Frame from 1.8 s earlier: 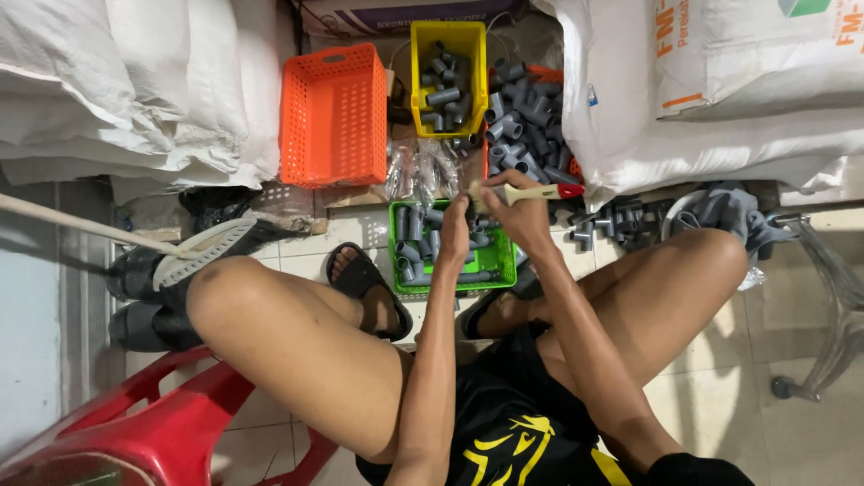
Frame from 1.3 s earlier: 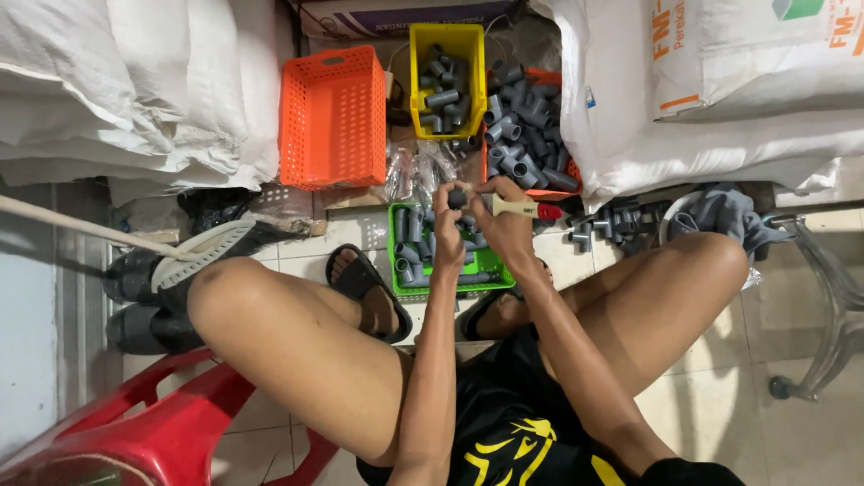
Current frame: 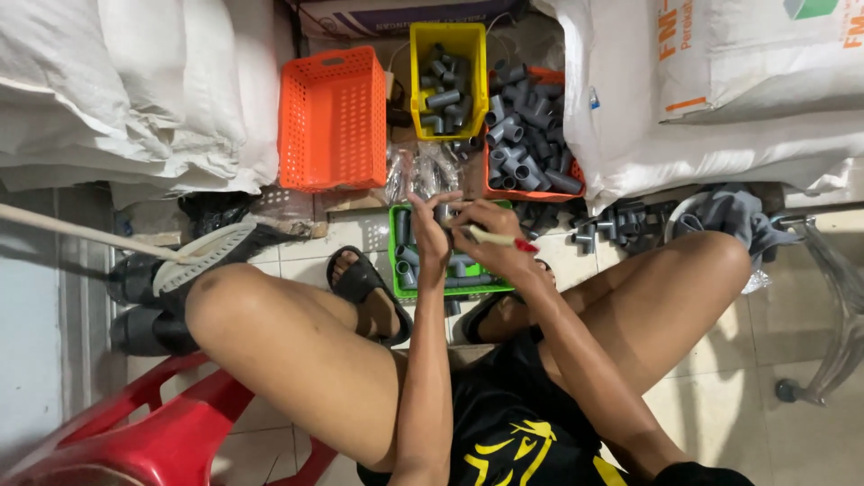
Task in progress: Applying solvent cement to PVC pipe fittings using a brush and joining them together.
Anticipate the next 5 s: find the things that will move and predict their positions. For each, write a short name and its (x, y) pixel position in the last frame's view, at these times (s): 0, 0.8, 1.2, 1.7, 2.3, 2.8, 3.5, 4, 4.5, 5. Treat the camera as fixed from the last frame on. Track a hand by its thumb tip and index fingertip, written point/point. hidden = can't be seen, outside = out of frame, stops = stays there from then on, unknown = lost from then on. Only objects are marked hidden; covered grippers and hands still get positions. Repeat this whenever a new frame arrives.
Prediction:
cream paintbrush with red tip: (491, 238) (499, 228) (500, 229) (502, 220) (537, 204) (543, 217) (559, 202) (588, 197) (561, 231) (555, 197)
gray PVC pipe fitting: (444, 213) (445, 217) (449, 212) (452, 207) (456, 186) (459, 183) (464, 195) (462, 188) (478, 217) (483, 229)
left hand: (409, 194)/(457, 192) (394, 203)/(464, 185) (399, 204)/(458, 179) (411, 196)/(453, 178) (471, 192)/(451, 165) (469, 188)/(456, 165) (471, 197)/(458, 176) (452, 185)/(468, 169) (468, 186)/(476, 232) (468, 196)/(465, 247)
right hand: (450, 234)/(451, 230) (454, 240)/(454, 224) (445, 236)/(451, 228) (461, 242)/(461, 232) (473, 204)/(485, 207) (474, 209)/(482, 199) (492, 205)/(494, 193) (510, 186)/(524, 178) (489, 201)/(500, 193) (498, 241)/(493, 227)

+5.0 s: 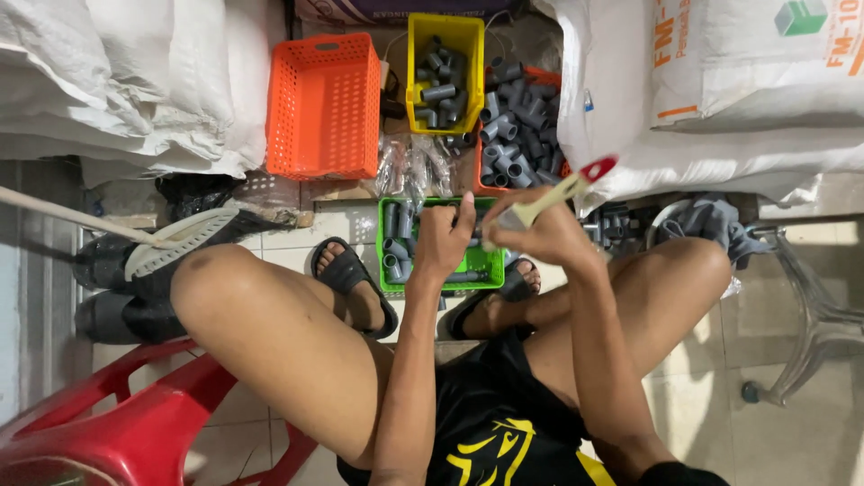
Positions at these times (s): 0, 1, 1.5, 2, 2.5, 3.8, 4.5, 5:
cream paintbrush with red tip: (551, 198) (505, 236) (508, 211) (547, 194) (560, 191) (530, 210) (519, 208) (496, 212)
gray PVC pipe fitting: (477, 227) (456, 205) (467, 218) hidden hidden hidden hidden hidden
gray PVC tee fitting: hidden hidden hidden hidden hidden (462, 208) (442, 208) (437, 209)
left hand: (463, 192)/(457, 244) (446, 182)/(461, 200) (459, 198)/(455, 225) (464, 195)/(466, 212) (448, 251)/(426, 233) (476, 217)/(456, 183) (454, 192)/(442, 197) (435, 180)/(447, 200)
right hand: (491, 240)/(487, 225) (456, 232)/(452, 222) (461, 245)/(460, 205) (495, 211)/(504, 203) (516, 207)/(526, 200) (494, 210)/(500, 195) (478, 206)/(478, 196) (458, 233)/(456, 219)

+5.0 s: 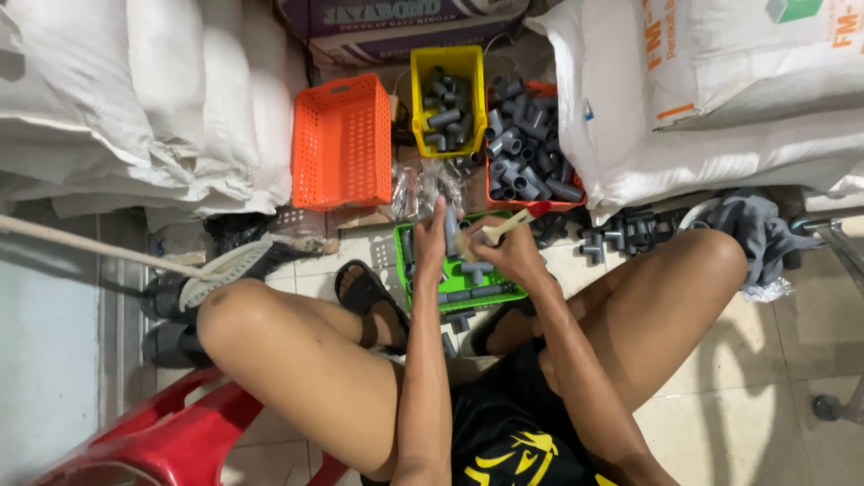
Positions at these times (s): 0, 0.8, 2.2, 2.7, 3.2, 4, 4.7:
cream paintbrush with red tip: (505, 227) (531, 211) (529, 198) (483, 229) (514, 217) (506, 229) (506, 207)
gray PVC tee fitting: (451, 229) (472, 210) (466, 199) (466, 223) (454, 221) (448, 215) (466, 225)
left hand: (445, 203)/(461, 220) (471, 199)/(471, 196) (472, 201)/(467, 182) (464, 199)/(477, 201) (433, 196)/(458, 200) (421, 205)/(430, 202) (441, 198)/(475, 214)
right hand: (470, 250)/(467, 238) (493, 205)/(496, 192) (483, 194)/(483, 185) (456, 201)/(449, 201) (467, 201)/(469, 193) (457, 230)/(461, 225) (460, 199)/(464, 188)

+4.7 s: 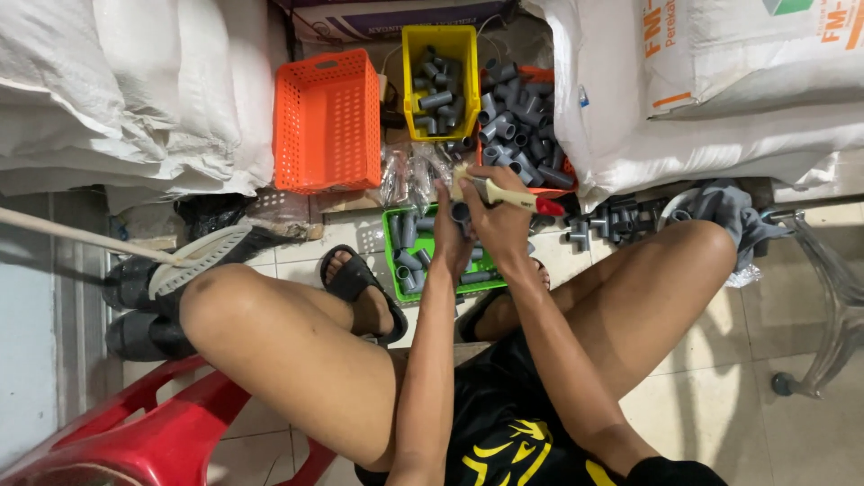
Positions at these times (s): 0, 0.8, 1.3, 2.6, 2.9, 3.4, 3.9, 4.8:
cream paintbrush with red tip: (508, 196) (512, 182) (504, 201) (535, 216) (511, 212) (514, 231) (519, 211) (504, 188)
gray PVC tee fitting: (460, 212) (446, 199) (460, 211) (448, 194) (449, 200) (450, 186) (452, 190) (473, 213)
left hand: (435, 183)/(470, 201) (416, 181)/(455, 209) (442, 188)/(465, 212) (416, 178)/(449, 195) (444, 182)/(454, 199) (441, 181)/(449, 171) (437, 172)/(441, 166) (474, 194)/(480, 195)
right hand: (460, 185)/(465, 174) (466, 183)/(467, 175) (454, 194)/(456, 181) (493, 193)/(493, 182) (468, 204)/(471, 198) (472, 192)/(475, 188) (459, 206)/(465, 195) (464, 198)/(467, 191)

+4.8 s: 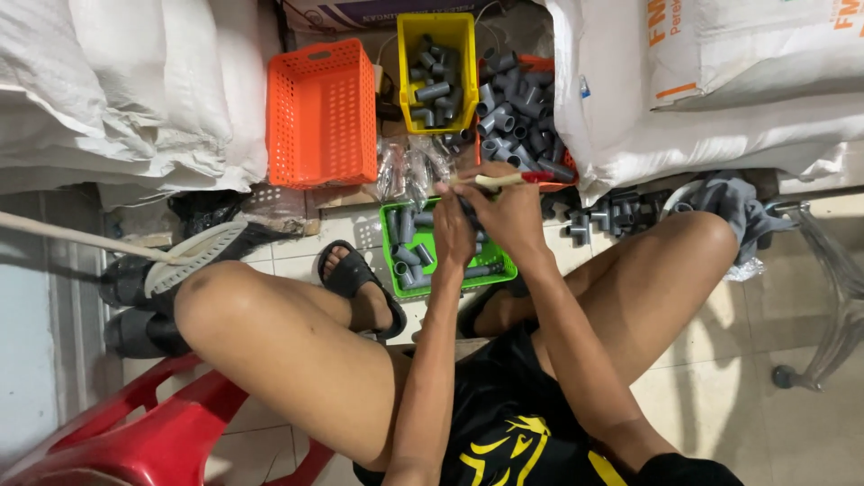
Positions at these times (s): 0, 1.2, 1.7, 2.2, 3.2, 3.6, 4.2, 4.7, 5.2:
cream paintbrush with red tip: (497, 181) (505, 220) (507, 237) (523, 208) (522, 205) (517, 209) (525, 212) (521, 213) (535, 209)
gray PVC tee fitting: (466, 207) (433, 193) (440, 189) (445, 185) (452, 189) (446, 193) (445, 189) (439, 189) (459, 182)
left hand: (467, 187)/(473, 188) (401, 173)/(437, 183) (419, 181)/(441, 173) (410, 169)/(436, 165) (446, 197)/(445, 183) (450, 192)/(442, 174) (441, 197)/(443, 179) (407, 181)/(439, 180) (440, 170)/(461, 161)
right hand: (456, 192)/(459, 184) (454, 221)/(459, 212) (469, 204)/(471, 202) (472, 190)/(475, 182) (484, 187)/(486, 181) (460, 195)/(463, 184) (481, 189)/(484, 182) (472, 194)/(476, 184) (488, 184)/(490, 176)

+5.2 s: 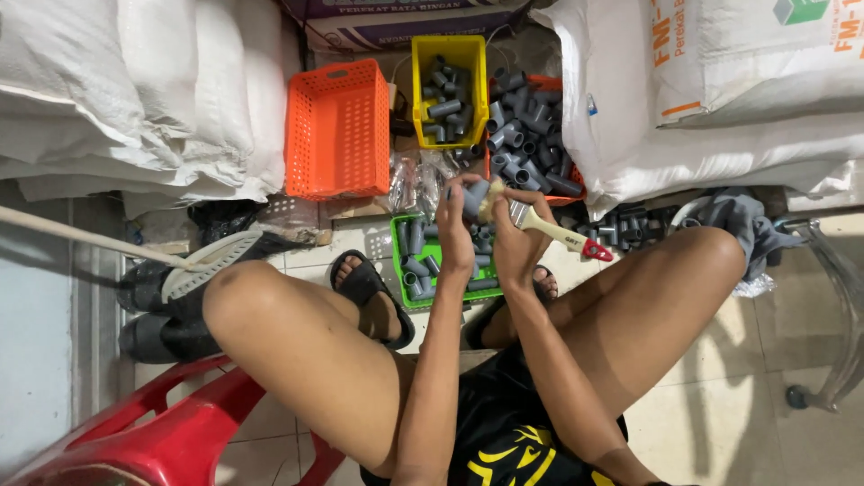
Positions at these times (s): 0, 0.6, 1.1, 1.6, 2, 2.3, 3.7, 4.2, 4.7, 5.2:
cream paintbrush with red tip: (548, 227) (508, 232) (500, 245) (505, 235) (520, 209) (500, 240) (537, 256) (553, 215) (571, 183) (518, 216)
gray PVC tee fitting: (474, 198) (448, 191) (453, 200) (455, 206) (472, 208) (456, 203) (470, 210) (474, 209) (524, 169) hidden
left hand: (455, 187)/(476, 178) (443, 186)/(452, 186) (431, 194)/(451, 215) (437, 196)/(469, 217) (471, 211)/(465, 194) (438, 188)/(443, 178) (459, 183)/(479, 213) (471, 191)/(479, 206) (446, 205)/(442, 212) (437, 263)/(405, 245)
right hand: (502, 201)/(504, 194) (466, 213)/(465, 210) (456, 222)/(454, 218) (460, 212)/(458, 208) (482, 193)/(478, 188) (464, 236)/(463, 231) (492, 226)/(493, 220) (494, 205)/(491, 197) (542, 175)/(535, 178) (501, 227)/(500, 239)

